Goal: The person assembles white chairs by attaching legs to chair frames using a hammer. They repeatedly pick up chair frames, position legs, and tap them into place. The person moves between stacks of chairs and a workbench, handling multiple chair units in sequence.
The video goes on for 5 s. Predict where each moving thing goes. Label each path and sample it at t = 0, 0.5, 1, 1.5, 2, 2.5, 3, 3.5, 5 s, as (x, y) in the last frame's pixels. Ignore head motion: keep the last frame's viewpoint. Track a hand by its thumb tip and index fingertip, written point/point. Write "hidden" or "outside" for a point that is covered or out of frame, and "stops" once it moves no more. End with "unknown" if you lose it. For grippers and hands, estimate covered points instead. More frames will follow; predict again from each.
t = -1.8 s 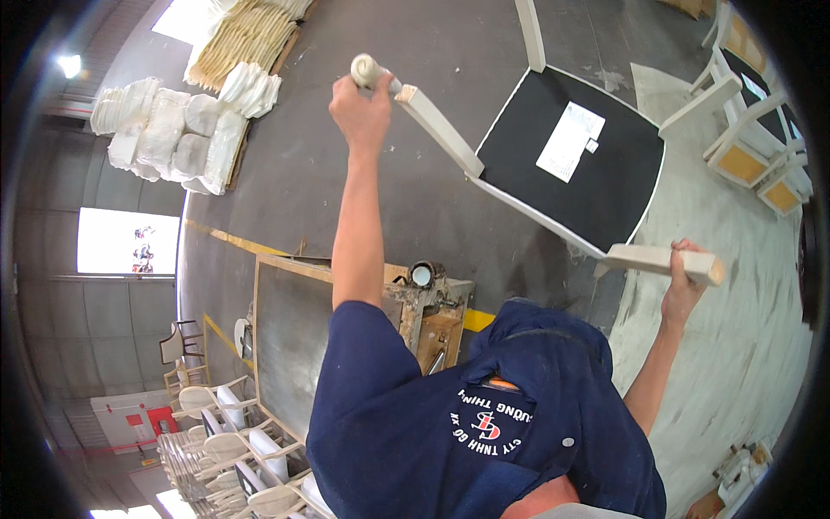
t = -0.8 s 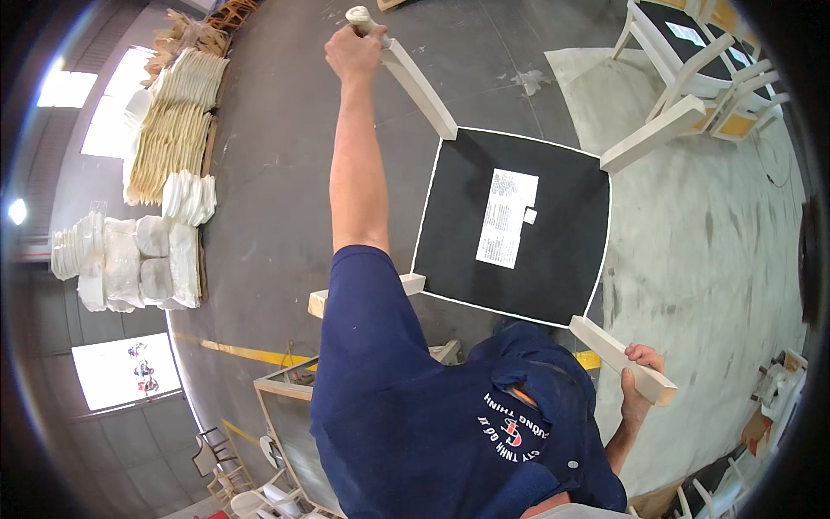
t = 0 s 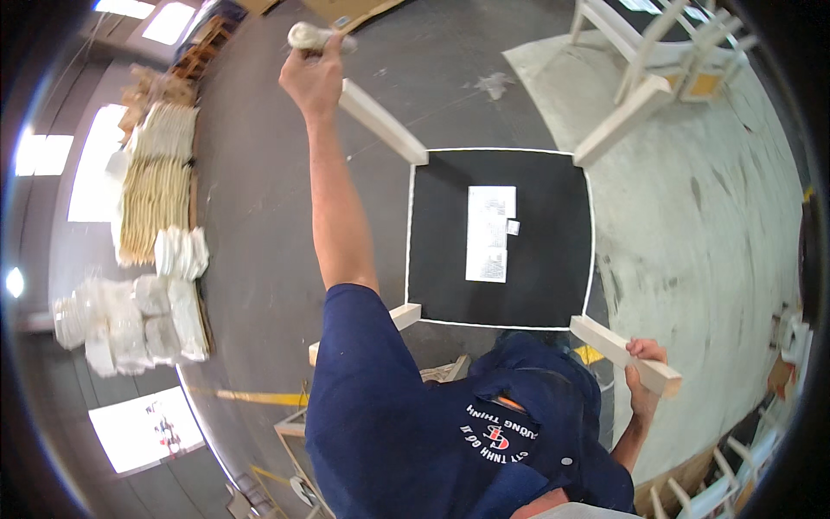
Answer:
white chair with cane back: (499, 239) (522, 239) (526, 244) (507, 252) stops
small brush with cream wrapped handle: (314, 38) (658, 43) (669, 39) (541, 241) (426, 421) (427, 416) hidden hidden hidden
left hand: (350, 38)/(336, 40) (655, 68)/(639, 53) (664, 64)/(648, 53) (542, 210)/(526, 206) (424, 416)/(421, 411) (421, 411)/(419, 405) (385, 452)/(405, 433) (566, 438)/(565, 439) (681, 351)/(679, 349)
right hand: (626, 370)/(641, 355) (621, 372)/(635, 359) (619, 370)/(632, 359) (606, 348)/(618, 331) (624, 380)/(626, 369) (597, 413)/(601, 404) (584, 414)/(587, 405) (596, 432)/(599, 429) (709, 451)/(711, 445)

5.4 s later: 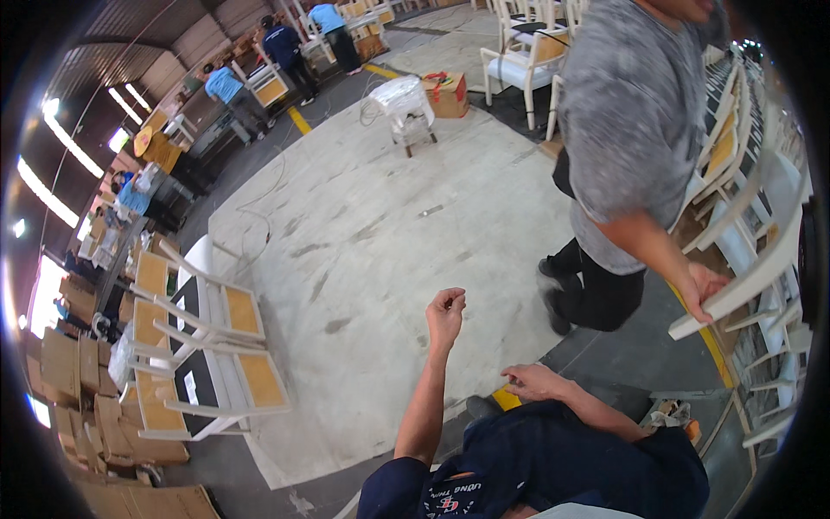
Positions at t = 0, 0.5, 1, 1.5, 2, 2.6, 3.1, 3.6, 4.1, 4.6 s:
left hand: (461, 300)/(463, 295) (556, 350)/(559, 351) (642, 380)/(642, 380) (669, 412)/(669, 413) (737, 474)/(744, 469) unknown
right hand: (510, 391)/(508, 375) (579, 413)/(583, 403) (639, 405)/(641, 397) outside unknown

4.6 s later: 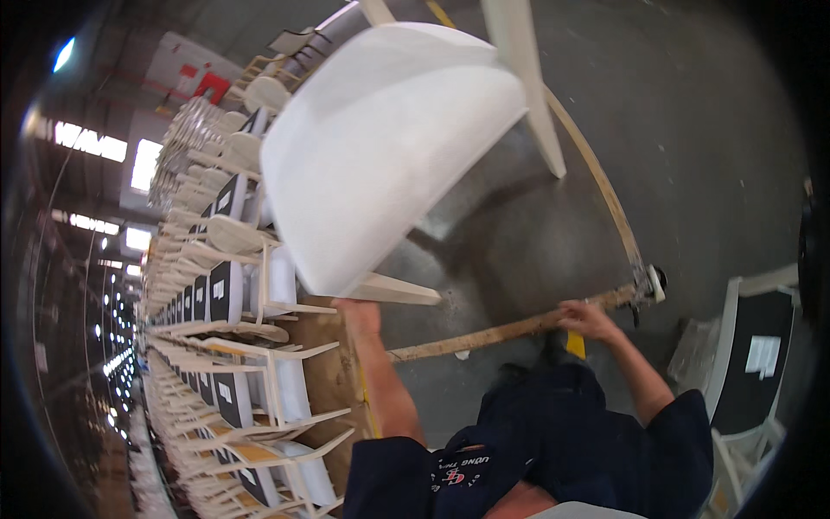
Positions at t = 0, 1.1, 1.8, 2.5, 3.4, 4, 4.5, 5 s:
white chair with cane back: (383, 149) (395, 178) (395, 133) (397, 127) (382, 130) (387, 126) (400, 184) (455, 180)
left hand: (339, 286)/(341, 264) (341, 260)/(339, 256) (375, 225)/(366, 230) (382, 220)/(375, 224) (389, 211)/(377, 220) (384, 224)/(376, 228) (345, 265)/(339, 260) (341, 265)/(324, 263)
right hand: (562, 328)/(560, 310) (541, 168)/(552, 160) (516, 117)/(521, 113) (512, 111)/(518, 107) (507, 104)/(517, 96) (510, 110)/(517, 97) (558, 204)/(577, 190) (550, 187)/(580, 154)

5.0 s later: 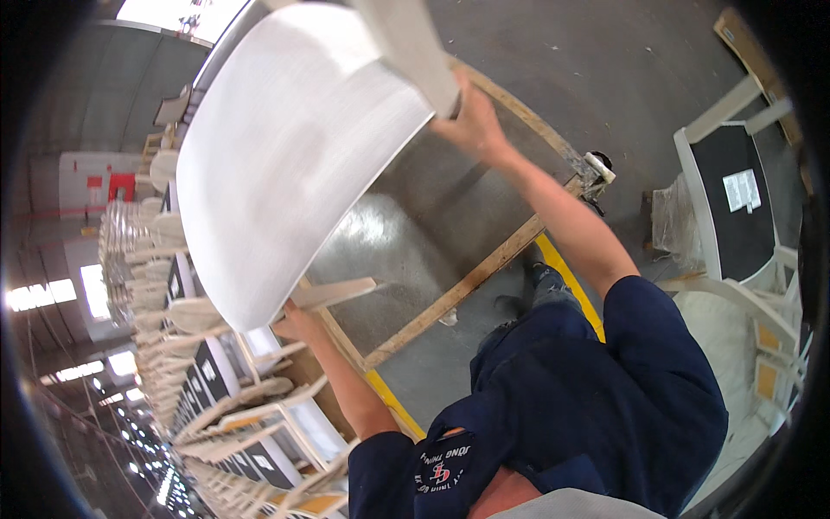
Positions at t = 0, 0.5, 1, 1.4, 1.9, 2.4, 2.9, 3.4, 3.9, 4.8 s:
white chair with cane back: (733, 205) (733, 205) (733, 205) (733, 205) (746, 223) (759, 247) (767, 325) (738, 436) (723, 489) (706, 508)
white chair with cane back: (292, 156) (413, 75) stops
left hand: (282, 290)/(268, 296) (451, 312)/(448, 307) (572, 308)/(573, 295) (732, 326)/(747, 300) (779, 333)/(783, 327) unknown
right hand: (434, 121)/(451, 76) (578, 238)/(598, 216) (612, 338)/(613, 338) (644, 382)/(641, 380) (642, 411)/(637, 409) (723, 367)/(714, 358) (731, 417)/(733, 393) (667, 484)/(676, 472) (679, 511)/(684, 513) unknown

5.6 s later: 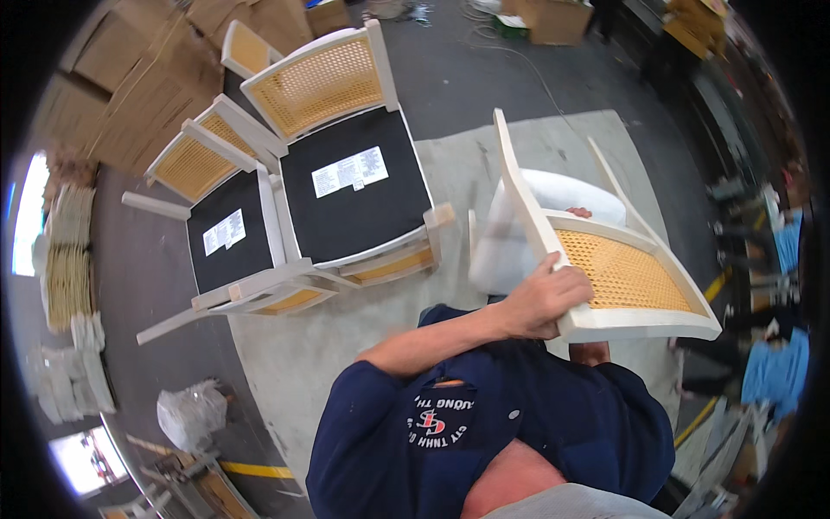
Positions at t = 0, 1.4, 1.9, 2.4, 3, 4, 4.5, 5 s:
white chair with cane back: (558, 247) (482, 139) (482, 139) hidden hidden hidden hidden hidden
left hand: (567, 327)/(585, 305) (481, 339)/(473, 341) (432, 425)/(433, 421) (330, 474)/(329, 470) outside outside outside outside
right hand: (609, 272)/(607, 267) (469, 174)/(460, 193) (442, 273)/(447, 276) (303, 346)/(309, 343) (250, 502)/(254, 499) outside unknown

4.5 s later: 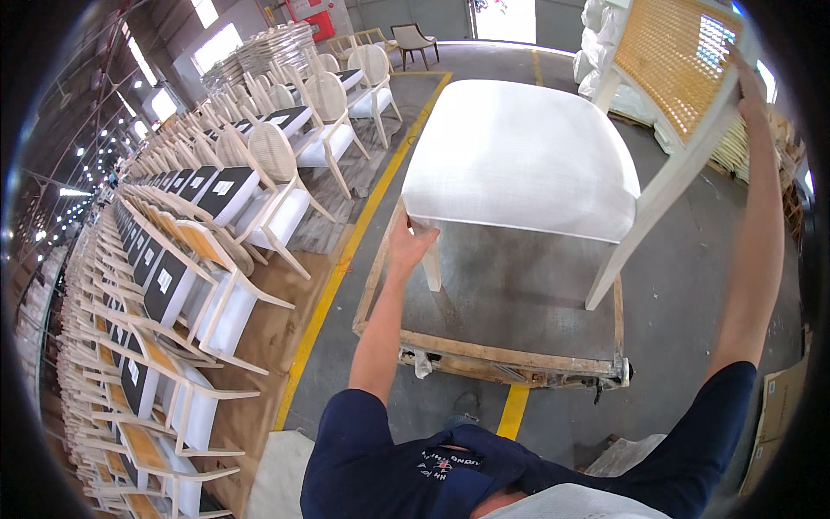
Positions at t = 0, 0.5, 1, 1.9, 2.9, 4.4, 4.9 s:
white chair with cane back: (525, 162) (522, 181) (505, 300) (651, 491) (682, 475) (669, 467) (701, 475)
metal hammer: hidden hidden hidden hidden hidden (500, 397) (691, 515)
left hand: (438, 232)/(419, 209) (419, 272)/(408, 261) (280, 236)/(286, 219) unknown

